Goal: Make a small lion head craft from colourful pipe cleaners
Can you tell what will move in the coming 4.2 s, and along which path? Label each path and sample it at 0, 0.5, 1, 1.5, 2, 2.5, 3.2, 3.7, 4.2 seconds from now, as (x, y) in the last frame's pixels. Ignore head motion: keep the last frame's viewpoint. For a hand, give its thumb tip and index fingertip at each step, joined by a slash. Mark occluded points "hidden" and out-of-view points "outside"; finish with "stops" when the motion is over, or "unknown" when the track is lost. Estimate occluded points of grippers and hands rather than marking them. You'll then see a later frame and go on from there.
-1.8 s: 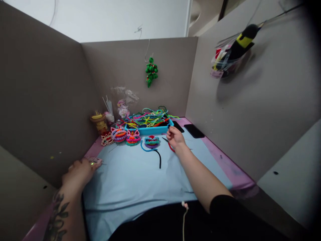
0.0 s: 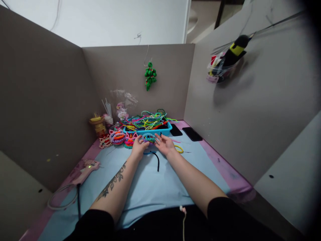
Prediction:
teal and purple pipe cleaner lion head: (148, 139) (142, 135) (146, 137) (147, 137) (148, 137) (144, 136) stops
left hand: (157, 144)/(149, 137) (150, 142)/(146, 134) (150, 142)/(150, 135) (152, 142)/(151, 135) (154, 143)/(153, 136) (150, 142)/(149, 134) (156, 143)/(146, 132) (156, 143)/(146, 132) (152, 142)/(150, 135)
right hand: (168, 137)/(169, 137) (168, 135)/(170, 136) (165, 136)/(166, 138) (163, 138)/(164, 141) (163, 139)/(165, 142) (162, 139)/(159, 137) (161, 139)/(161, 139) (161, 138)/(162, 141) (163, 138)/(161, 137)

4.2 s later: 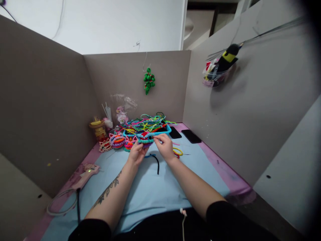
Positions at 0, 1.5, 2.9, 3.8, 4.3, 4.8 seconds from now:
teal and purple pipe cleaner lion head: (145, 139) (145, 138) (146, 139) (144, 139) (149, 143) (149, 144)
right hand: (163, 141)/(160, 140) (162, 142)/(161, 141) (162, 143)/(161, 144) (166, 139)/(166, 136) (165, 146)/(164, 141) (166, 148)/(164, 138)

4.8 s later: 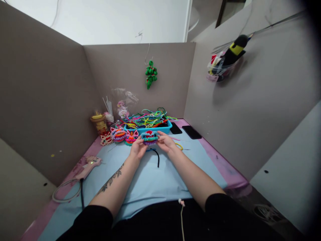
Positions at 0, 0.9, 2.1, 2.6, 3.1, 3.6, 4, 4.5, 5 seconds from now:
black pipe cleaner: (159, 157) (159, 157) (159, 157) (159, 157) (159, 157) (157, 160) (147, 149) (151, 137) (144, 140)
blue pipe cleaner: (148, 150) (148, 150) (148, 150) (148, 150) (144, 148) (148, 150) (137, 142) (150, 139) (145, 146)
left hand: (151, 142)/(150, 136) (150, 141)/(148, 136) (153, 142)/(154, 134) (158, 145)/(151, 132) (149, 149)/(150, 145) (150, 151)/(151, 153) (146, 138)/(146, 136) (159, 145)/(160, 148) (153, 143)/(154, 145)
right hand: (167, 142)/(165, 133) (160, 142)/(159, 140) (158, 150)/(160, 130) (160, 146)/(161, 130) (164, 150)/(160, 133) (166, 160)/(162, 159) (159, 153)/(159, 153) (158, 140)/(159, 141) (173, 131)/(171, 136)

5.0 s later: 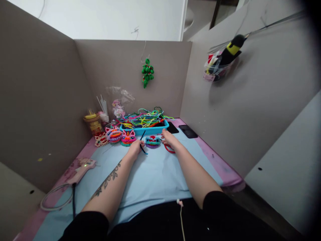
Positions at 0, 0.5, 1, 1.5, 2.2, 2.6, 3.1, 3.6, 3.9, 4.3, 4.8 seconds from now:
black pipe cleaner: (141, 141) (137, 141) (141, 136) (141, 136) (141, 136) (142, 136) (143, 137) (143, 136) (143, 136) (143, 136) (136, 131)
left hand: (149, 144)/(150, 145) (145, 143)/(147, 143) (146, 142)/(149, 144) (146, 142)/(148, 144) (146, 141)/(148, 143) (146, 142)/(148, 144) (147, 142)/(149, 144) (147, 142)/(149, 144) (147, 142)/(149, 144) (147, 142)/(149, 144) (142, 138)/(145, 139)
right hand: (170, 131)/(168, 136) (166, 139)/(164, 139) (167, 145)/(162, 142) (163, 143)/(160, 140) (165, 140)/(162, 137) (163, 142)/(160, 140) (162, 143)/(160, 140) (161, 143)/(159, 140) (160, 143)/(159, 140) (160, 143)/(159, 140) (162, 138)/(159, 135)

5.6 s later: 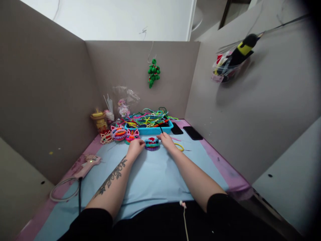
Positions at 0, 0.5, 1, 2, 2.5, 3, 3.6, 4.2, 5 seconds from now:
left hand: (151, 146)/(152, 146) (154, 145)/(153, 148) (153, 143)/(153, 140) (151, 145)/(157, 141) (151, 145)/(157, 142) (151, 144)/(157, 141) (151, 145)/(157, 141) (151, 145)/(157, 142) (143, 141)/(147, 138)
right hand: (168, 135)/(166, 139) (166, 137)/(164, 140) (168, 136)/(167, 139) (170, 136)/(168, 139) (169, 137)/(169, 140) (170, 136)/(169, 140) (170, 136)/(169, 140) (168, 137)/(168, 141) (167, 127)/(168, 128)

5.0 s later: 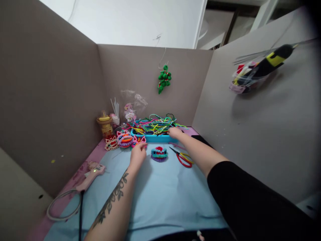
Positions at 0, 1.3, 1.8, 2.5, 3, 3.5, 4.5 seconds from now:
small bead: hidden hidden hidden hidden (140, 113) (147, 124) (168, 153)
right hand: (175, 135)/(176, 136) (185, 137)/(188, 143) (188, 150)/(190, 157) (188, 150)/(188, 156) (187, 150)/(188, 156) (176, 150)/(172, 147) (178, 155)/(177, 156)

